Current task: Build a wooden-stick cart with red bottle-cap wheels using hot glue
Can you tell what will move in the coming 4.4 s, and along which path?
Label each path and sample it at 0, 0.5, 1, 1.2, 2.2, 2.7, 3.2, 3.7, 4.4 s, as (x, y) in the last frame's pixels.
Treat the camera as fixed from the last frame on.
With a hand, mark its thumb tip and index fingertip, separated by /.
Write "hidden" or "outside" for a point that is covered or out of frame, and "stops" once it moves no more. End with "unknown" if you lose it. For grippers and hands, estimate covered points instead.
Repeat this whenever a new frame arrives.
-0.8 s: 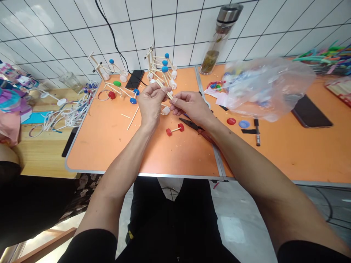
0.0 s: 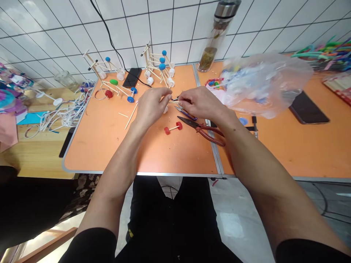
short wooden sticks: (173, 102) (176, 100) (170, 100) (172, 103) (165, 99) (166, 96) (167, 93) (169, 99) (170, 102)
red-handled pliers: (200, 128) (200, 128) (200, 128) (200, 128) (199, 129) (201, 110) (181, 91) (183, 95) (184, 97)
left hand: (171, 98)/(171, 97) (175, 106)/(173, 109) (181, 100)/(171, 103) (183, 101)/(173, 105) (175, 97)/(168, 100) (174, 95)/(169, 98) (176, 94)/(171, 95) (180, 96)/(174, 98) (179, 100)/(174, 101)
right hand: (181, 104)/(181, 109) (178, 101)/(179, 96) (164, 94)/(175, 98) (163, 92)/(177, 98) (204, 131)/(204, 127) (192, 119)/(197, 121) (175, 103)/(181, 104) (179, 107)/(183, 106) (182, 107)/(187, 110)

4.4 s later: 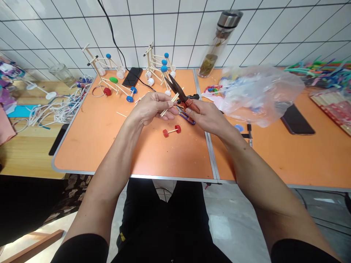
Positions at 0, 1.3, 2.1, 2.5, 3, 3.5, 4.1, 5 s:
short wooden sticks: (170, 104) (171, 105) (171, 106) (169, 104) (166, 97) (160, 92) (163, 95) (168, 97)
red-handled pliers: (185, 101) (186, 101) (187, 103) (186, 102) (202, 97) (204, 125) (199, 132) (197, 133)
left hand: (180, 104)/(174, 104) (179, 103)/(175, 105) (180, 105)/(176, 107) (178, 104)/(175, 106) (178, 95)/(171, 98) (171, 86)/(162, 89) (173, 90)/(165, 92) (173, 92)/(169, 96)
right hand: (182, 110)/(186, 113) (180, 109)/(188, 116) (182, 111)/(189, 116) (179, 111)/(187, 115) (196, 105)/(202, 108) (205, 132)/(217, 129) (201, 138)/(209, 136) (207, 102)/(209, 101)

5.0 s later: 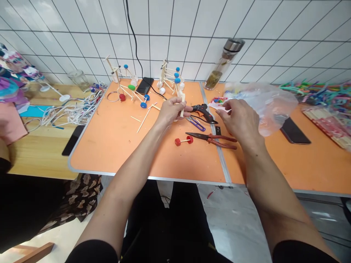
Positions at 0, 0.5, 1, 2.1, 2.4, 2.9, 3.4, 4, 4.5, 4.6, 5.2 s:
short wooden sticks: (183, 104) (185, 111) (185, 117) (199, 105) (199, 106) (201, 105) (198, 107) (198, 108) (179, 92) stops
left hand: (187, 101)/(184, 103) (191, 107)/(189, 109) (199, 111)/(191, 112) (199, 115)/(195, 113) (199, 115)/(195, 116) (200, 115)/(195, 115) (199, 115)/(193, 117) (194, 115)/(193, 116) (184, 97)/(178, 99) (183, 95)/(177, 97) (184, 94)/(177, 97)
right hand: (217, 111)/(217, 111) (179, 122)/(179, 100) (181, 122)/(179, 107) (192, 102)/(200, 108) (194, 102)/(200, 107) (194, 102)/(200, 107) (191, 106)/(199, 109) (190, 108)/(200, 111) (212, 98)/(212, 101) (212, 101)/(210, 103) (208, 116)/(206, 110)

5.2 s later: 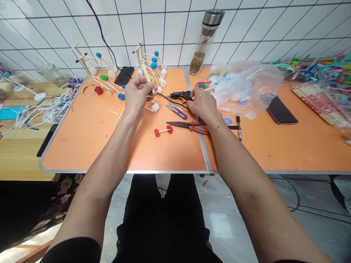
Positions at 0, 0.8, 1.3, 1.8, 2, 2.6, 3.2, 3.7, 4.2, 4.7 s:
short wooden sticks: (149, 79) (149, 79) (144, 75) (146, 76) (146, 76) (145, 76) (145, 76) (144, 75) (146, 75) (160, 78)
left hand: (156, 80)/(150, 84) (156, 79)/(149, 84) (152, 74)/(144, 80) (154, 76)/(147, 81) (155, 76)/(148, 80) (155, 74)/(147, 81) (154, 77)/(146, 81) (154, 76)/(144, 81) (156, 75)/(146, 81) (170, 82)/(160, 89)
right hand: (192, 103)/(189, 97) (193, 103)/(192, 97) (190, 91)/(185, 92) (178, 103)/(173, 103) (180, 101)/(173, 100) (180, 99)/(173, 99) (181, 100)/(176, 102) (193, 81)/(193, 87) (193, 76)/(193, 83) (156, 90)/(165, 95)

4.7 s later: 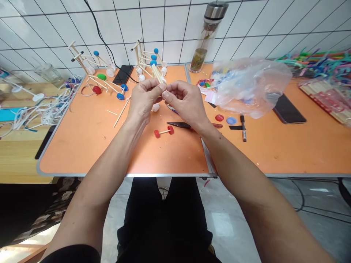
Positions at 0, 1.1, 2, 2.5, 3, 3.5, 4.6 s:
short wooden sticks: (159, 77) (161, 89) (166, 98) (167, 97) (178, 85) (167, 106) (175, 92)
stick axle with red bottle-cap wheels: (163, 132) (163, 132) (163, 132) (163, 132) (163, 132) (163, 132) (164, 115)
left hand: (170, 81)/(159, 88) (162, 79)/(154, 76) (168, 89)/(161, 85) (167, 95)/(160, 93) (171, 95)/(165, 95) (161, 122)/(158, 123) (164, 118)/(163, 121)
right hand: (155, 90)/(165, 95) (155, 98)/(167, 104) (159, 104)/(167, 104) (162, 100)/(173, 101) (165, 80)/(178, 90) (170, 107)/(169, 111) (171, 95)/(174, 99)

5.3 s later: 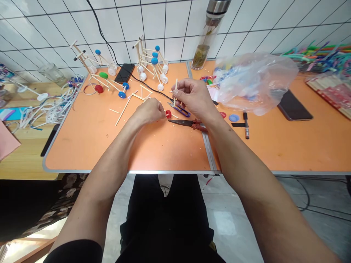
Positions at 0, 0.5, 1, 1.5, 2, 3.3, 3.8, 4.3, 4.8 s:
short wooden sticks: (175, 93) (173, 96) (171, 96) (160, 83) (155, 83) (154, 83) (147, 79) (142, 78) (141, 77)
black hot glue gun: (189, 91) (189, 91) (189, 91) (189, 91) (190, 91) (192, 67) (199, 56) (190, 64) (182, 69)
left hand: (170, 118)/(161, 116) (166, 119)/(159, 115) (171, 105)/(166, 102) (164, 96)/(162, 90) (162, 90)/(155, 87) (163, 89)/(153, 85) (158, 75)/(146, 84) (148, 71)/(141, 79) (145, 68)/(140, 77)
right hand: (164, 91)/(174, 91) (164, 97)/(172, 97) (160, 94)/(171, 97) (192, 77)/(193, 79) (194, 104)/(197, 95) (189, 82)/(197, 79) (191, 65)/(202, 75) (181, 61)/(188, 80) (172, 70)/(183, 84)

